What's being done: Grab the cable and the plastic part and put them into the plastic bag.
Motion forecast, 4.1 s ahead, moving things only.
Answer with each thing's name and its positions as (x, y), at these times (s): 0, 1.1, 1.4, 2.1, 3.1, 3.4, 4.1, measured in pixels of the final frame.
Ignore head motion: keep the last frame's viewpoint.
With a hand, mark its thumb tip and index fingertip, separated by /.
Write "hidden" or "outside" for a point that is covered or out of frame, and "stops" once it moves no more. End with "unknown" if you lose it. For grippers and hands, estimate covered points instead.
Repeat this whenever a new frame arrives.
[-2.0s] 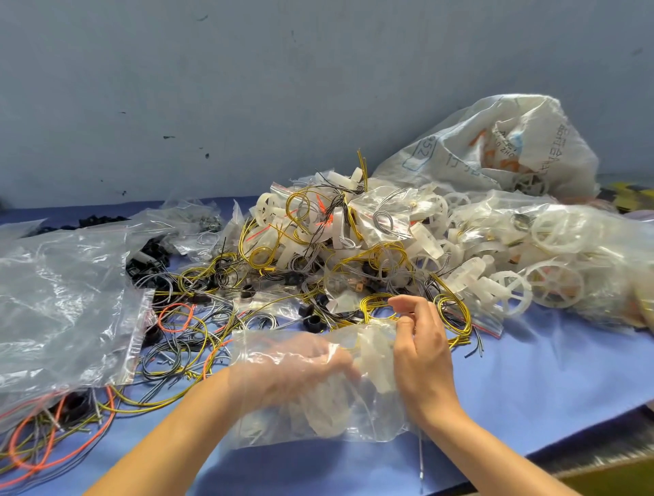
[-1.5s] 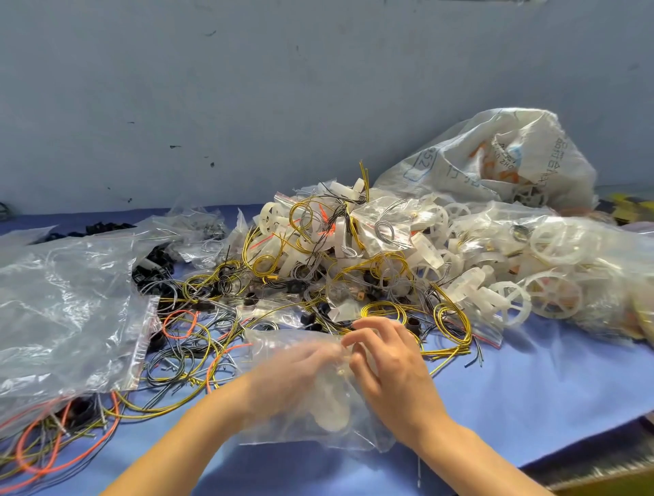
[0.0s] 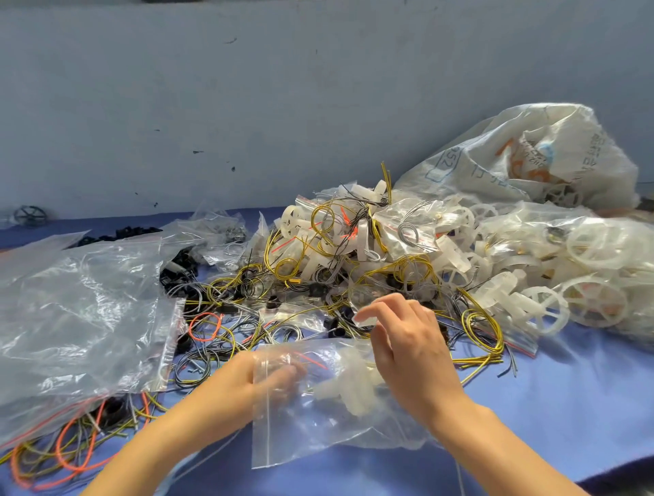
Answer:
large clear zip bag: (337, 402) (335, 385) stops
coiled yellow cable: (284, 264) (287, 255) (264, 246) (273, 241) (271, 264) (296, 246) (229, 340)
left hand: (298, 371)/(310, 377) (275, 263)/(283, 267) (234, 210)/(250, 215) (206, 224)/(234, 212) (230, 262)/(251, 261) (290, 244)/(315, 249) (209, 345)/(194, 374)
right hand: (379, 327)/(360, 319) (370, 277)/(354, 277) (346, 281)/(332, 273) (301, 257)/(296, 264) (315, 279)/(311, 290) (290, 275)/(278, 273) (309, 306)/(268, 302)

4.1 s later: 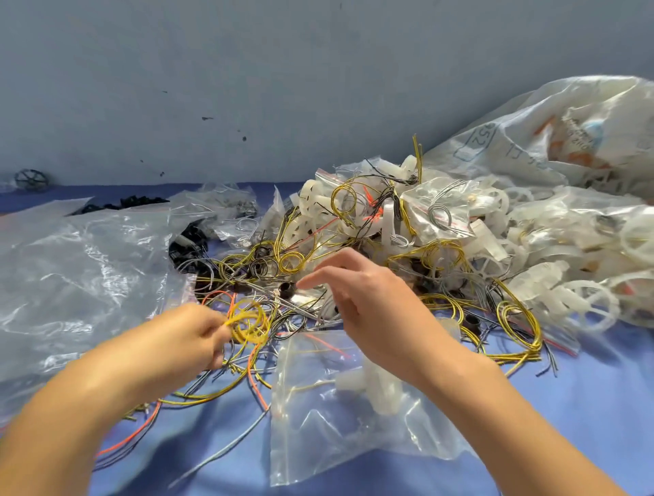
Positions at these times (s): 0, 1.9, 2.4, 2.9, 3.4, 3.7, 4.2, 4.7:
large clear zip bag: (360, 404) (384, 413) (377, 433) stops
coiled yellow cable: (248, 324) (376, 445) (408, 453) stops
coiled grey cable: hidden hidden hidden hidden (265, 304) (264, 238) (325, 270) (322, 274)
left hand: (225, 327)/(210, 359) (307, 423)/(333, 417) (249, 295)/(264, 293) (292, 294)/(287, 309) (267, 276)/(272, 279) (255, 231)/(248, 220) (305, 269)/(315, 251) (294, 277)/(319, 247)
right hand: (339, 291)/(294, 285) (308, 343)/(279, 346) (347, 289)/(319, 288) (378, 278)/(351, 277) (385, 276)/(359, 275) (372, 274)/(349, 263) (343, 266)/(339, 279) (340, 280)/(327, 276)

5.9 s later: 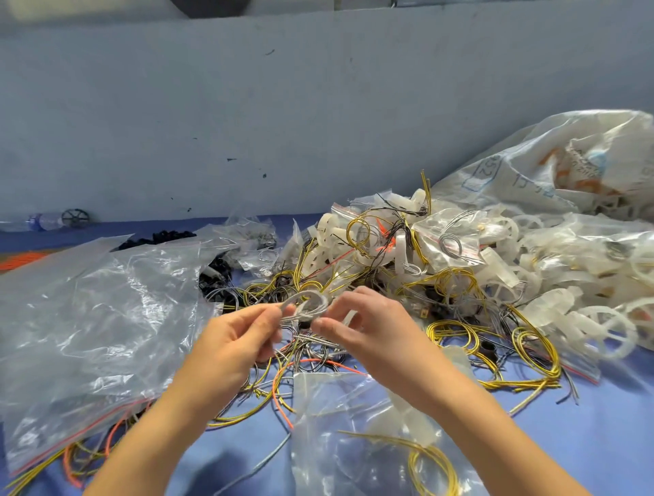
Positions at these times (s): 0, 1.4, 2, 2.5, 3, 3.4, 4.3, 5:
large clear zip bag: (380, 435) (381, 438) (393, 439) stops
coiled grey cable: (305, 306) (419, 459) (427, 472) stops
left hand: (279, 312)/(298, 315) (364, 440)/(366, 442) (245, 343)/(253, 351) (290, 346)/(295, 345) (317, 341)/(322, 327) (323, 346)/(318, 326) (265, 352)/(275, 342) (291, 330)/(293, 331)
right hand: (311, 323)/(318, 328) (319, 332)/(304, 338) (354, 314)/(336, 327) (389, 300)/(371, 307) (419, 292)/(402, 294) (431, 298)/(412, 301) (403, 315)/(386, 315) (410, 338)/(398, 322)

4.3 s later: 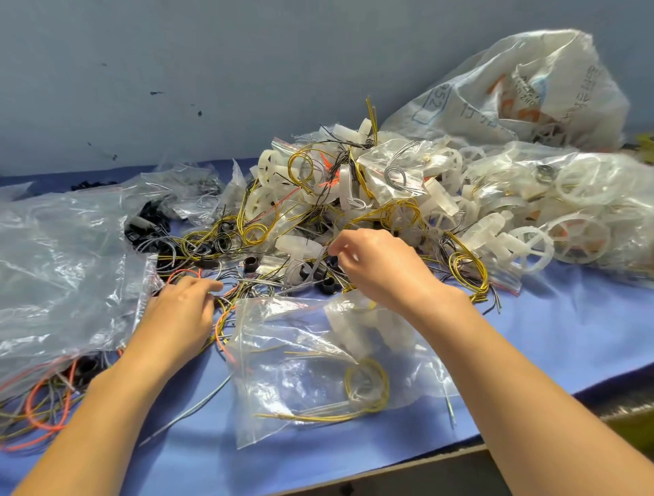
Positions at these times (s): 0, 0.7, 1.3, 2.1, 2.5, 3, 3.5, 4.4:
thin coiled black cable: hidden hidden (219, 246) (220, 225) (270, 228) (280, 226) (275, 233) (209, 273)
left hand: (207, 298)/(218, 288) (231, 273)/(235, 275) (231, 263)/(240, 253) (195, 217)/(205, 201) (236, 237)/(254, 218) (258, 232)/(263, 214) (230, 229)/(239, 228) (194, 284)/(211, 282)
right hand: (344, 247)/(328, 249) (354, 271)/(343, 257) (344, 267)/(340, 269) (268, 236)/(264, 202) (282, 220)/(285, 236) (288, 230)/(284, 242) (321, 237)/(310, 254) (264, 250)/(262, 255)

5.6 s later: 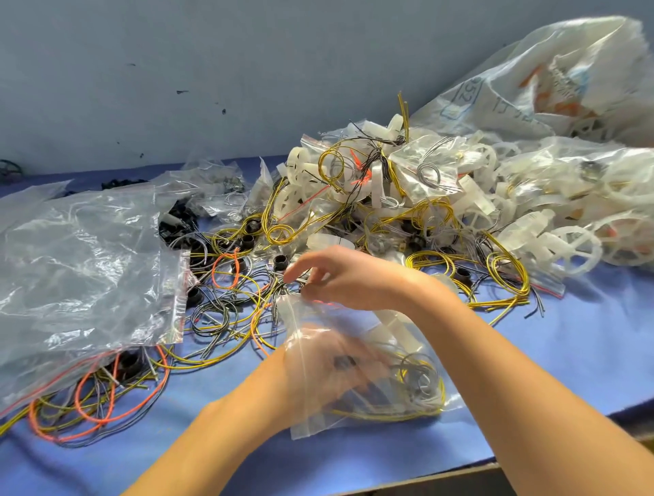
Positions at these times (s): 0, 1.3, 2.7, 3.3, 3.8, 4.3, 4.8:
large clear zip bag: (368, 363) (375, 363) (375, 362) (385, 340) stops
small clear pouch of metal parts: hidden hidden hidden (387, 258) (388, 254) (393, 249) (386, 241)
left hand: (386, 376)/(398, 363) (262, 258)/(267, 251) (311, 322)/(312, 339) (242, 286)/(263, 274) (262, 252)/(281, 237) (272, 236)/(288, 222) (304, 218)/(324, 207)
right hand: (303, 290)/(282, 280) (333, 249)/(312, 255) (344, 259)/(318, 263) (391, 238)/(370, 240) (387, 249)/(393, 241) (402, 256)/(401, 254) (396, 203)/(392, 227)

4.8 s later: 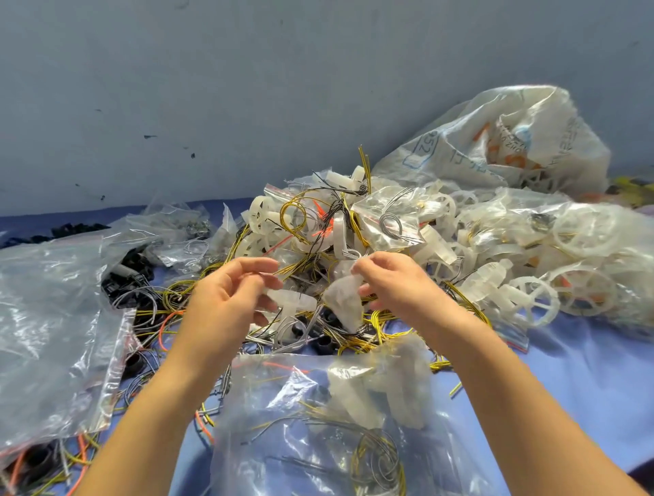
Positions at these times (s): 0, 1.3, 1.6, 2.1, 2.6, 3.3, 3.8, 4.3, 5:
small clear pouch of metal parts: (345, 299) (272, 259) (292, 240) (307, 247) (300, 264) (305, 261) (308, 267) (303, 259) (306, 275)
left hand: (257, 277)/(278, 267) (237, 204)/(238, 209) (284, 260)/(293, 264) (294, 274)/(305, 271) (284, 272)/(296, 274) (295, 276)/(304, 269) (295, 282)/(301, 273) (289, 274)/(298, 264) (292, 271)/(301, 272)
right hand: (354, 260)/(351, 284) (268, 280)/(262, 276) (306, 258)/(295, 260) (302, 271)/(299, 261) (290, 297)/(289, 270) (310, 285)/(294, 266) (314, 279)/(308, 271) (304, 296)/(295, 264) (310, 285)/(305, 262)

